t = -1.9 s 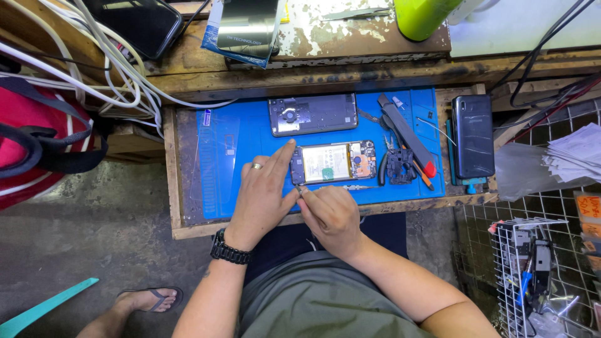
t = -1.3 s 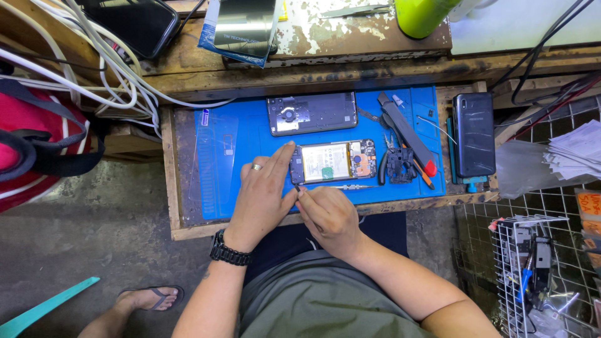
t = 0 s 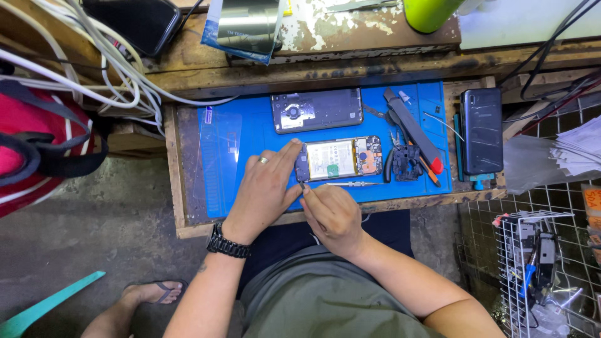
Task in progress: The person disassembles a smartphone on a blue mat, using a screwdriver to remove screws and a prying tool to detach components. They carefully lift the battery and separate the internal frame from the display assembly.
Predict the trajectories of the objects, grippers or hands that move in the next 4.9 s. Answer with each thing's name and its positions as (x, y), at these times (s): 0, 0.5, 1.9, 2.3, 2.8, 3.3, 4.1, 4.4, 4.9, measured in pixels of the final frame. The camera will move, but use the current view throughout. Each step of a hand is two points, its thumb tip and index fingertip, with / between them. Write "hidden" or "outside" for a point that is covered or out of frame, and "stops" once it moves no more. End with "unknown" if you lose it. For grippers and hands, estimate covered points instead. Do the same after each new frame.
brown-handled metal prying tool: (312, 200) (311, 202) (316, 203) (311, 200) (311, 200) (312, 201) (325, 207) stops
right hand: (302, 200)/(302, 188) (302, 204)/(304, 192) (307, 200)/(307, 189) (302, 203)/(303, 191) (303, 205)/(304, 194) (307, 206)/(304, 193) (318, 204)/(320, 193) (318, 207)/(317, 196) (317, 204)/(319, 199)

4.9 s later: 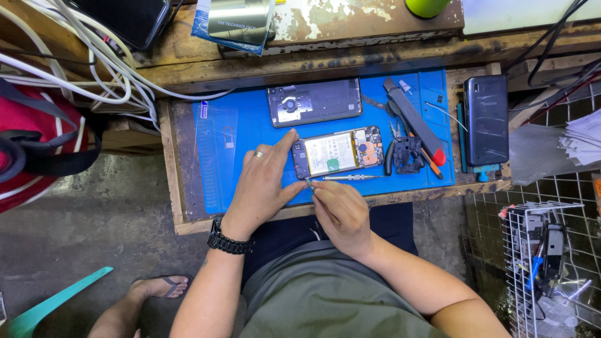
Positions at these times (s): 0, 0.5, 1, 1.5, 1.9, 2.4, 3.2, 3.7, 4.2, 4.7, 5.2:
brown-handled metal prying tool: (322, 201) (321, 200) (321, 194) (314, 193) (312, 190) (328, 193) (353, 198) (352, 202) (353, 201) (351, 200) (359, 191)
small black phone speaker cover: (300, 160) (300, 160) (300, 160) (300, 160) (300, 160) (302, 165) (274, 141) (275, 151) (264, 132) (265, 128) (259, 124)
left hand: (304, 189)/(292, 131) (302, 189)/(292, 132) (302, 188)/(295, 132) (302, 186)/(304, 145) (301, 188)/(303, 143) (300, 187)/(303, 146) (268, 140)/(265, 130) (272, 136)/(270, 125) (262, 110)/(257, 104) (263, 108)/(254, 108) (306, 186)/(301, 162)
right hand: (314, 197)/(317, 191) (313, 197)/(314, 190) (313, 191)/(311, 182) (311, 198)/(308, 189) (309, 202)/(307, 191) (307, 202)/(304, 193) (348, 202)/(341, 197) (346, 204)/(338, 202) (348, 204)/(338, 201) (346, 204)/(338, 200) (353, 197)/(347, 188)

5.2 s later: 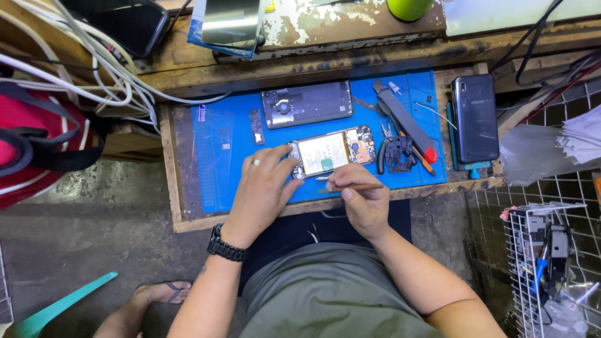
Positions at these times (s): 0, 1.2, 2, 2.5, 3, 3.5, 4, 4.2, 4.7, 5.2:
brown-handled metal prying tool: (351, 188) (350, 128) (391, 174) (392, 172) (330, 201) (303, 175) (298, 172) (292, 169) (287, 166) (287, 167)
left hand: (301, 184)/(296, 161) (298, 186)/(288, 143) (300, 185)/(290, 140) (299, 185)/(289, 140) (297, 184)/(282, 141) (294, 184)/(282, 140) (293, 183)/(281, 140) (293, 184)/(280, 140) (295, 184)/(272, 134) (295, 185)/(269, 135)
right hand: (346, 194)/(339, 185) (349, 134)/(346, 128) (370, 175)/(357, 163) (373, 174)/(357, 163) (320, 204)/(307, 184) (303, 180)/(299, 170) (299, 179)/(296, 172) (300, 179)/(300, 170) (295, 175)/(298, 169) (295, 175)/(296, 170)

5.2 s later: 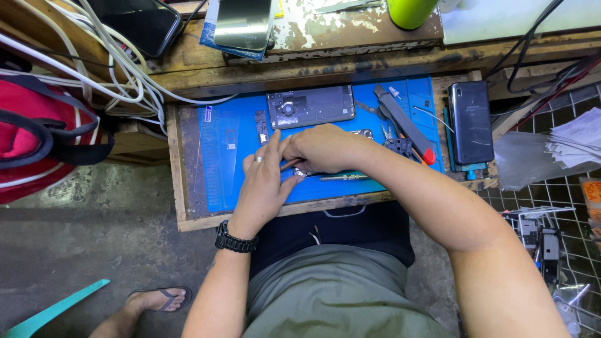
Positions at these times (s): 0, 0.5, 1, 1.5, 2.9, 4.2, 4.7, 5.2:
opened smartphone with exposed battery: (332, 154) (333, 152) (339, 153) (338, 153) (340, 153) (308, 137) stops
brown-handled metal prying tool: (293, 163) (378, 134) (410, 168) (416, 171) (365, 184) (365, 184) hidden hidden
left hand: (300, 181)/(276, 132) (302, 180)/(300, 150) (311, 180)/(302, 139) (309, 180)/(302, 137) (318, 175)/(319, 140) (268, 137)/(305, 110) (278, 144)/(306, 121) (273, 138)/(306, 115)
right hand: (301, 171)/(301, 166) (369, 138)/(360, 129) (394, 168)/(396, 153) (398, 170)/(399, 156) (371, 180)/(371, 163) (336, 122)/(341, 104) (324, 149)/(329, 142) (330, 148)/(333, 141)

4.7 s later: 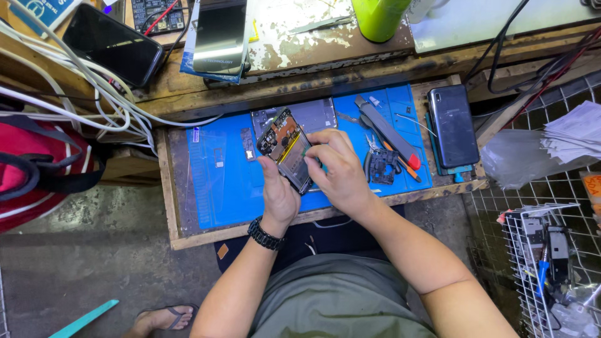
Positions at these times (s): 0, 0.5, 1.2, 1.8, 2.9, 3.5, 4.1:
opened smartphone with exposed battery: (289, 153) (288, 150) (290, 148) (290, 147) (290, 149) (296, 143) (294, 150)
left hand: (260, 159)/(289, 134) (255, 153)/(288, 129) (261, 147)/(290, 125) (262, 149)/(291, 126) (262, 152)/(287, 127) (276, 156)/(302, 131) (268, 151)/(304, 134)

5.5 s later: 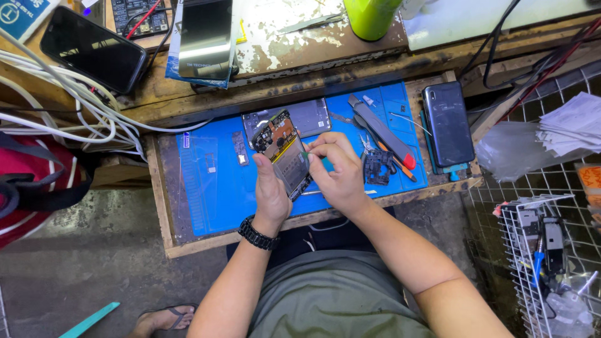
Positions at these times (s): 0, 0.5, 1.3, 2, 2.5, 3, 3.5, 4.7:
opened smartphone with exposed battery: (285, 156) (288, 157) (283, 155) (282, 154) (280, 155) (276, 152) (275, 151) (296, 181)
left hand: (255, 156)/(293, 137) (265, 161)/(300, 139) (255, 156)/(297, 137) (254, 161)/(294, 139) (251, 157)/(287, 136) (237, 151)/(276, 127) (235, 150)/(278, 126) (296, 155)/(315, 148)
right hand: (310, 157)/(313, 154) (305, 155)/(308, 145) (311, 146)/(310, 143) (306, 162)/(308, 158) (306, 157)/(312, 157) (308, 155)/(307, 150) (306, 157)/(303, 148) (295, 153)/(289, 138)

